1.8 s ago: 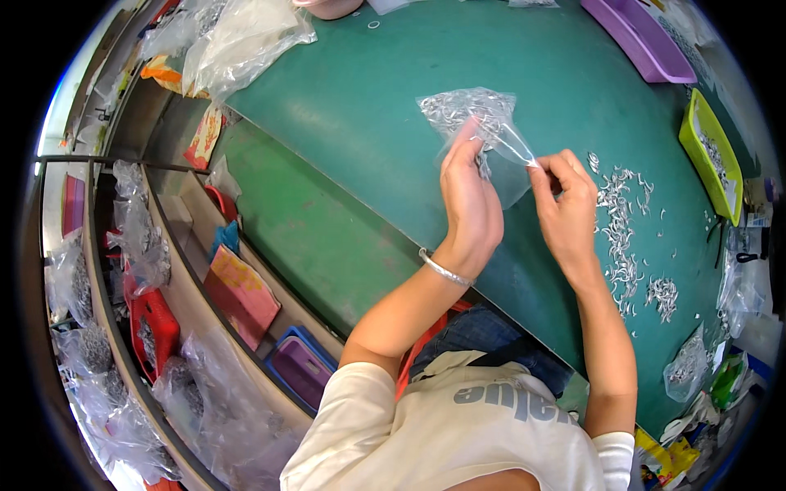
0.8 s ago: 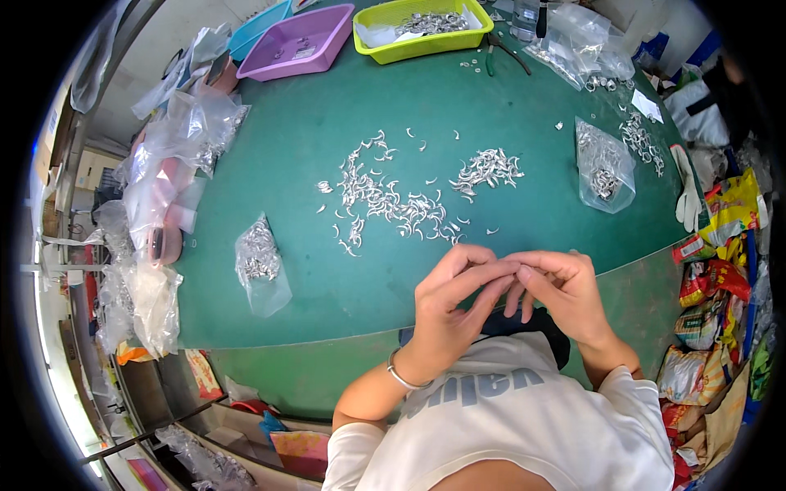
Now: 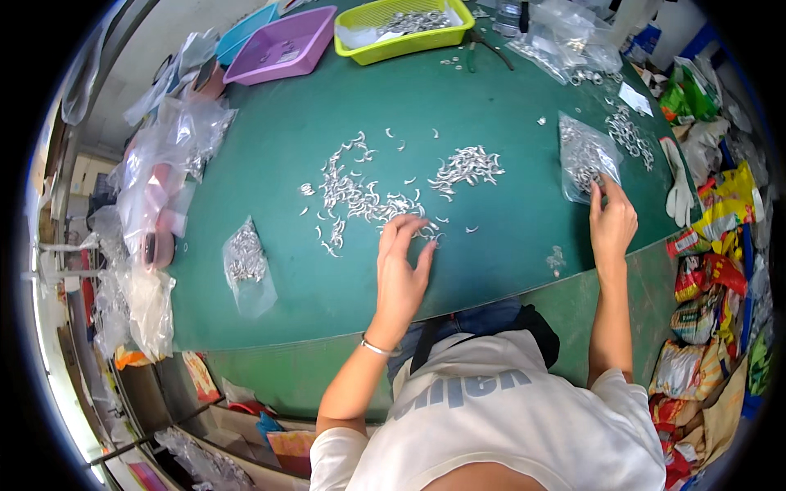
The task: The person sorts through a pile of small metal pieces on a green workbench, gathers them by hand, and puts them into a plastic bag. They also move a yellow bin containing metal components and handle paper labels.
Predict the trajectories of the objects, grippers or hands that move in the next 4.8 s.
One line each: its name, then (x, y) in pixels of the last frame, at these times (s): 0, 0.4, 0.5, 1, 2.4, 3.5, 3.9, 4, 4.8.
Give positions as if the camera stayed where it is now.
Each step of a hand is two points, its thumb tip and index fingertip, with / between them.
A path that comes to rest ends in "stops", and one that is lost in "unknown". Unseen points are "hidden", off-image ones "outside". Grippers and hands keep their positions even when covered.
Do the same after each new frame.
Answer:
small pile of curved metal pieces: (468, 168) (463, 165) (461, 167) (464, 189) (464, 189) (464, 189) (465, 185) (464, 185) (457, 193)
left hand: (430, 247)/(425, 222) (458, 213)/(452, 176) (453, 216)/(452, 183) (368, 228)/(369, 216) (418, 219)/(414, 209) (441, 210)/(442, 192) (469, 204)/(465, 196) (465, 207)/(463, 199) (422, 166)/(415, 156)
right hand: (597, 186)/(600, 178) (480, 200)/(478, 165) (472, 202)/(467, 168) (505, 154)/(497, 151) (510, 211)/(515, 211) (508, 167)/(511, 165) (510, 143)/(505, 143) (511, 136)/(505, 139) (494, 142)/(491, 149)

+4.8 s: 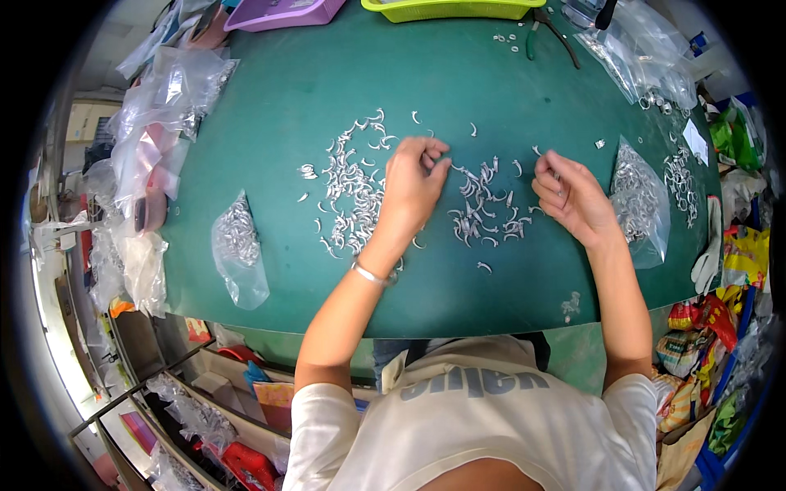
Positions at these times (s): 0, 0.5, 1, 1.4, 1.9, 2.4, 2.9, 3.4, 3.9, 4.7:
small pile of curved metal pieces: (486, 203) (486, 203) (486, 203) (479, 202) (481, 197) (479, 184) (479, 184) (475, 179) (477, 187) (477, 187)
left hand: (452, 162)/(445, 148) (466, 134)/(467, 132) (434, 200)/(438, 194) (438, 194)/(435, 177) (474, 228)/(478, 212) (444, 228)/(445, 218) (436, 224)/(434, 214) (441, 192)/(432, 178) (428, 202)/(434, 205) (446, 213)/(461, 208)
right hand: (546, 162)/(539, 168) (517, 191)/(526, 187) (527, 187)/(525, 196) (498, 213)/(506, 209) (551, 180)/(541, 197) (519, 227)/(522, 217) (492, 242)/(495, 241) (482, 199)/(480, 193) (527, 183)/(523, 187) (532, 195)/(534, 190)

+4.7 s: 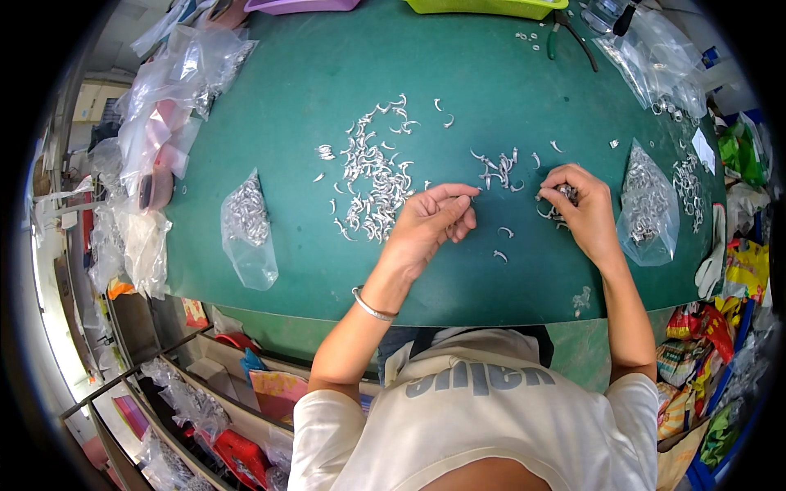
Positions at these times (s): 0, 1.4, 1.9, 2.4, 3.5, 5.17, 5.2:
left hand: (464, 200)/(478, 196) (497, 217)/(518, 228) (490, 184)/(482, 173) (472, 201)/(477, 199) (455, 237)/(453, 228) (467, 247)/(460, 231) (465, 249)/(459, 233)
right hand: (548, 189)/(550, 184) (570, 204)/(573, 194) (582, 164)/(572, 166) (534, 177)/(533, 163) (555, 187)/(562, 168) (493, 235)/(494, 222) (499, 237)/(500, 225)

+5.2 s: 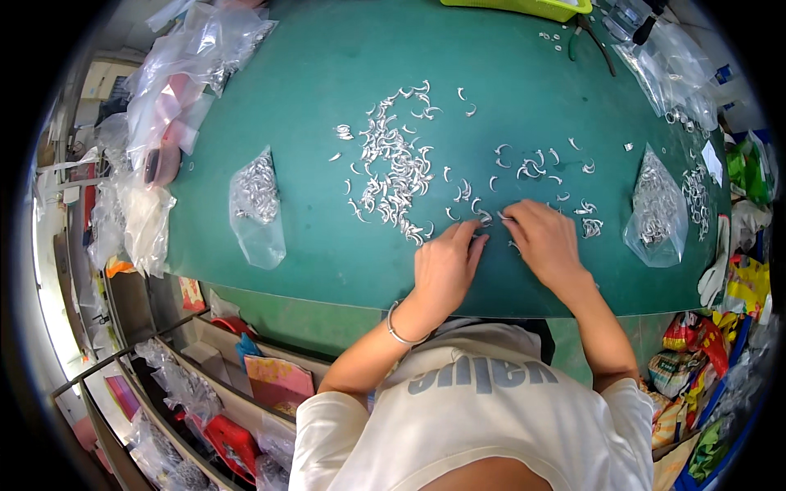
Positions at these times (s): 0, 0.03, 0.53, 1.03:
left hand: (482, 237)/(476, 219) (480, 238)/(474, 221) (450, 235)/(441, 218) (463, 245)/(458, 221)
right hand: (508, 226)/(509, 213) (513, 228)/(515, 217) (488, 227)/(492, 213) (488, 204)/(487, 183)

